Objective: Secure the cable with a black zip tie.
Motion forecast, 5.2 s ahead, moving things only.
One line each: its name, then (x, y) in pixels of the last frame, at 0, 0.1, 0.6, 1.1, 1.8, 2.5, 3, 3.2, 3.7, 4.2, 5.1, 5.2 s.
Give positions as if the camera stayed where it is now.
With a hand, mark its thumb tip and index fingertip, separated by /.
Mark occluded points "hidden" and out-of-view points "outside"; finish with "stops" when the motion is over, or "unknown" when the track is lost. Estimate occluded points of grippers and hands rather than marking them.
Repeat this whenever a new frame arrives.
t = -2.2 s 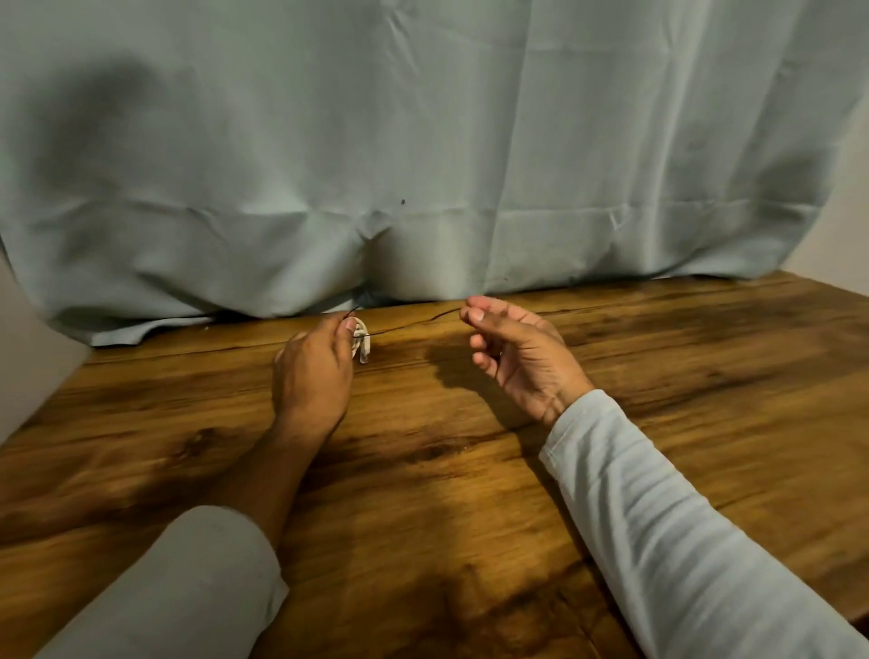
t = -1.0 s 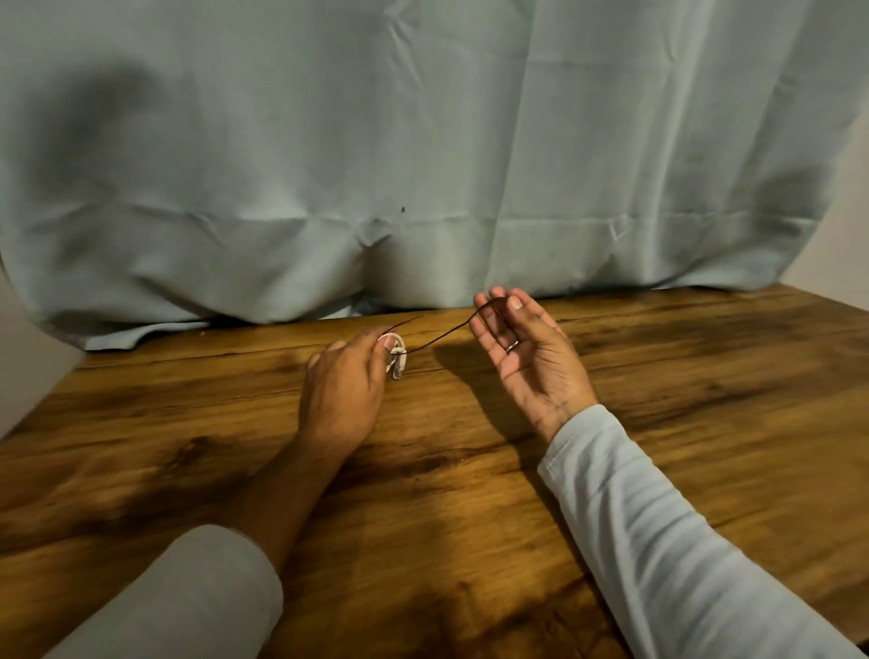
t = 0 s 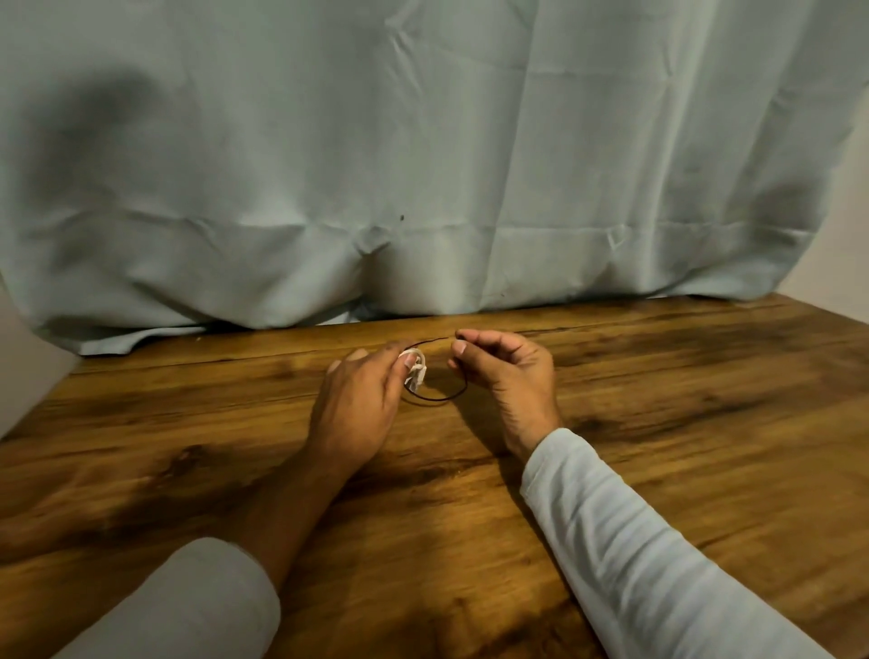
coiled white cable: (414, 371) (417, 370) (430, 376) (416, 370) (421, 371) (436, 390) (447, 394) (451, 392) (441, 390) (420, 393) (449, 409) (448, 409)
black zip tie: (439, 399) (441, 400) (447, 409) (447, 395) (448, 401) (452, 390) (458, 375) (462, 365) (457, 354) (425, 351) (464, 335) (455, 348)
left hand: (407, 353)/(411, 345) (411, 353)/(416, 345) (426, 360)/(431, 347) (410, 353)/(413, 340) (412, 354)/(420, 342) (432, 365)/(440, 367) (446, 366)/(457, 363) (451, 368)/(460, 337) (434, 357)/(448, 350) (407, 347)/(430, 349) (441, 356)/(455, 372) (437, 355)/(445, 374)
right hand: (457, 350)/(460, 335) (455, 349)/(458, 333) (447, 354)/(448, 340) (460, 344)/(461, 331) (453, 348)/(455, 332) (442, 358)/(446, 349) (465, 342)/(470, 338) (479, 332)/(479, 333) (504, 321)/(507, 322) (449, 362)/(440, 344) (466, 341)/(464, 343) (453, 352)/(448, 347)

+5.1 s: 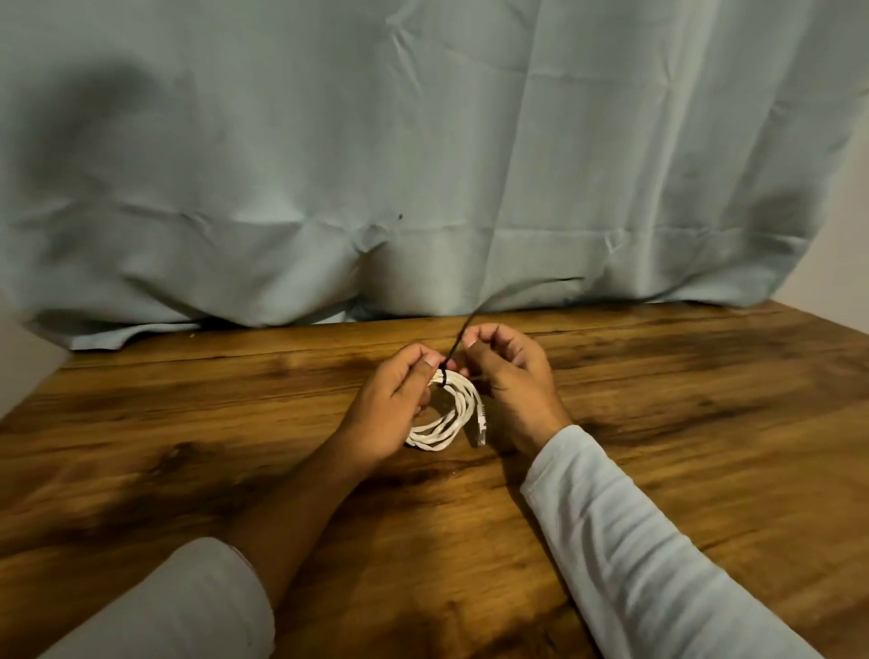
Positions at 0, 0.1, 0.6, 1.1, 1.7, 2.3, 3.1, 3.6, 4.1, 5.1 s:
black zip tie: (460, 334) (451, 348) (464, 336) (471, 337) (470, 333) (440, 379) (434, 385) (451, 345) (459, 342) (440, 384)
left hand: (436, 355)/(451, 371) (432, 354)/(440, 373) (442, 354)/(443, 377) (451, 358)/(452, 385) (456, 377)/(459, 356) (431, 362)/(438, 364) (422, 355)/(430, 373) (435, 361)/(438, 373) (456, 381)/(449, 366) (430, 360)/(444, 358)
right hand: (462, 341)/(460, 342) (449, 351)/(444, 346) (452, 345)/(456, 351) (455, 353)/(457, 360) (452, 364)/(452, 367) (436, 373)/(431, 381) (434, 376)/(442, 361) (443, 355)/(441, 362) (449, 354)/(452, 365) (440, 403)/(427, 388)

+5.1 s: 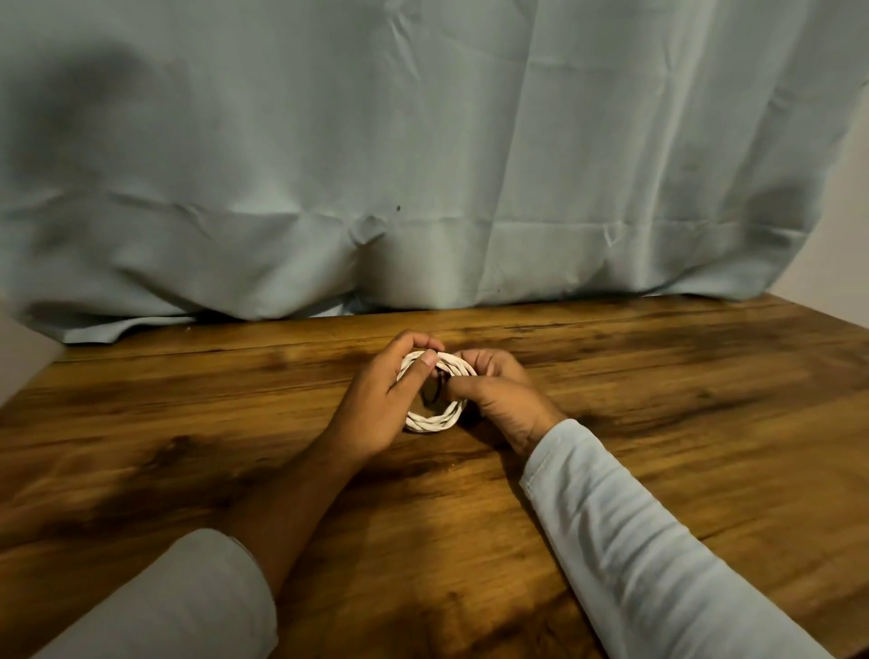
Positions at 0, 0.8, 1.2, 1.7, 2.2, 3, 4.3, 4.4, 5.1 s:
coiled white cable: (437, 393) (437, 397) (434, 404) (448, 403) (455, 401) (432, 392) (424, 365) stops
black zip tie: (440, 376) (429, 375) (429, 375) (456, 341) (456, 346) (434, 371) (436, 356) (438, 355) (431, 359)
left hand: (430, 353)/(443, 350) (423, 348)/(432, 379) (418, 347)/(440, 377) (438, 361)/(440, 384) (453, 365)/(460, 341) (424, 351)/(430, 356) (430, 363)/(436, 343) (432, 362)/(440, 340) (422, 357)/(437, 343)
right hand: (439, 396)/(427, 380) (442, 367)/(434, 352) (436, 362)/(439, 361) (442, 352)/(453, 355) (450, 359)/(445, 361) (429, 382)/(425, 381) (444, 366)/(448, 362) (445, 363)/(452, 362) (431, 379)/(438, 380)

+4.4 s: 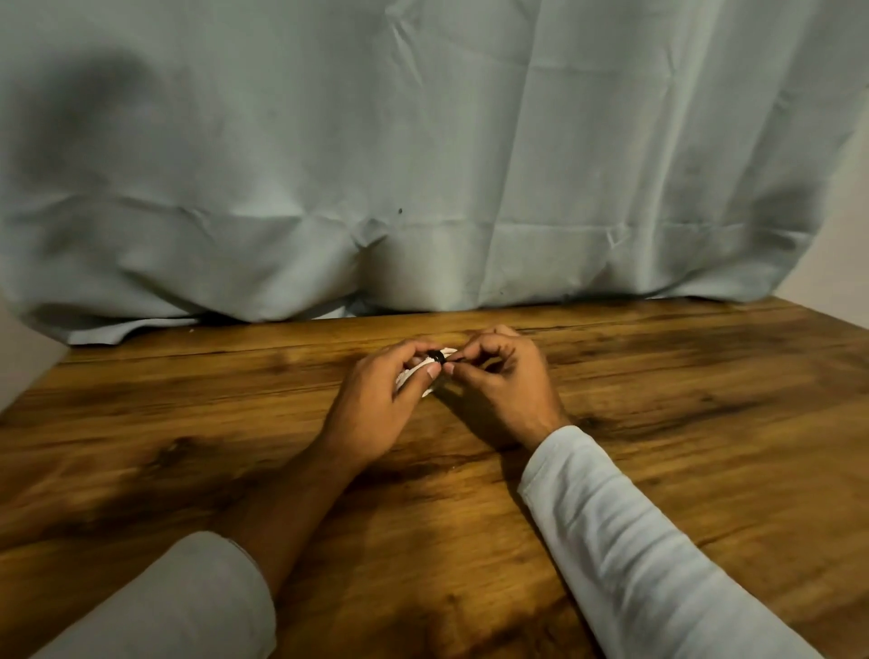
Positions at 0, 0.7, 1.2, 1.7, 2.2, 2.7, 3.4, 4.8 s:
right hand: (446, 366)/(453, 365) (432, 382)/(439, 383) (442, 368)/(436, 364) (443, 367)/(443, 360) (448, 370)/(444, 365) (444, 373)/(439, 366) (445, 372)/(440, 369) (452, 366)/(444, 367)

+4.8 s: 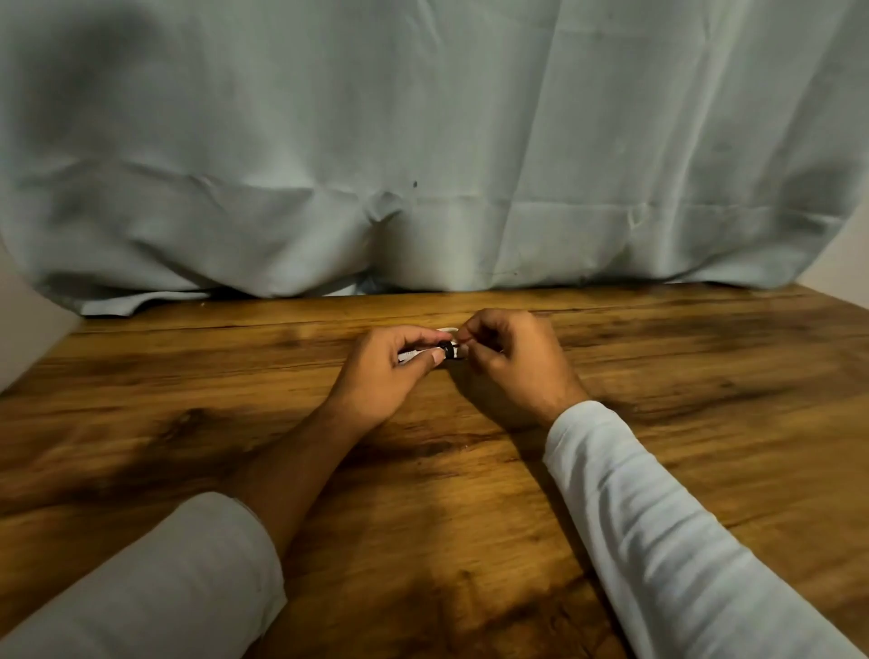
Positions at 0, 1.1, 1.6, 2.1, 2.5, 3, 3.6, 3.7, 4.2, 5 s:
left hand: (439, 350)/(448, 332) (437, 355)/(450, 333) (435, 353)/(446, 336) (443, 360)/(452, 341) (437, 359)/(443, 342) (428, 365)/(441, 339) (423, 356)/(438, 334) (425, 354)/(440, 333) stops
right hand: (466, 345)/(458, 345) (462, 346)/(457, 348) (473, 350)/(465, 355) (467, 360)/(461, 361) (461, 356)/(457, 356) (462, 356)/(456, 352) (464, 350)/(452, 339) (462, 345)/(452, 338) (464, 347)/(453, 337) (442, 348)/(435, 343)

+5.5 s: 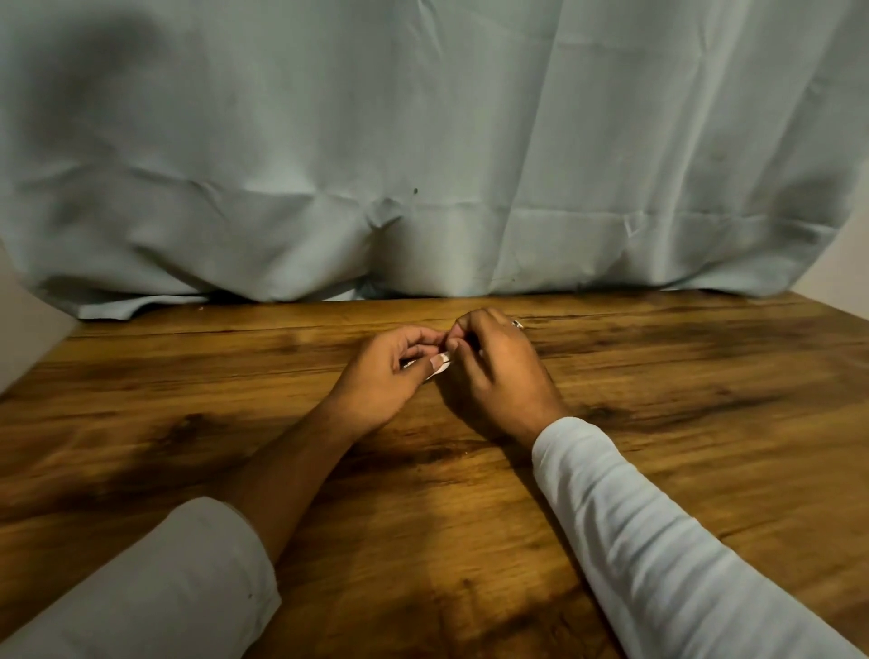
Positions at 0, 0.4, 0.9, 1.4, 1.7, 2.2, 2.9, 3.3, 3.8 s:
left hand: (435, 362)/(448, 339) (444, 354)/(444, 347) (433, 335)/(438, 337) (423, 327)/(422, 331) (415, 328)/(415, 329) (426, 332)/(426, 328) (427, 327)/(430, 331) (422, 326)/(422, 329) (433, 332)/(438, 334)
right hand: (455, 340)/(455, 342) (444, 335)/(444, 340) (442, 362)/(439, 341) (446, 362)/(437, 344) (447, 353)/(434, 334) (451, 354)/(433, 322) (435, 353)/(434, 344) (436, 358)/(433, 350) (446, 355)/(439, 340)

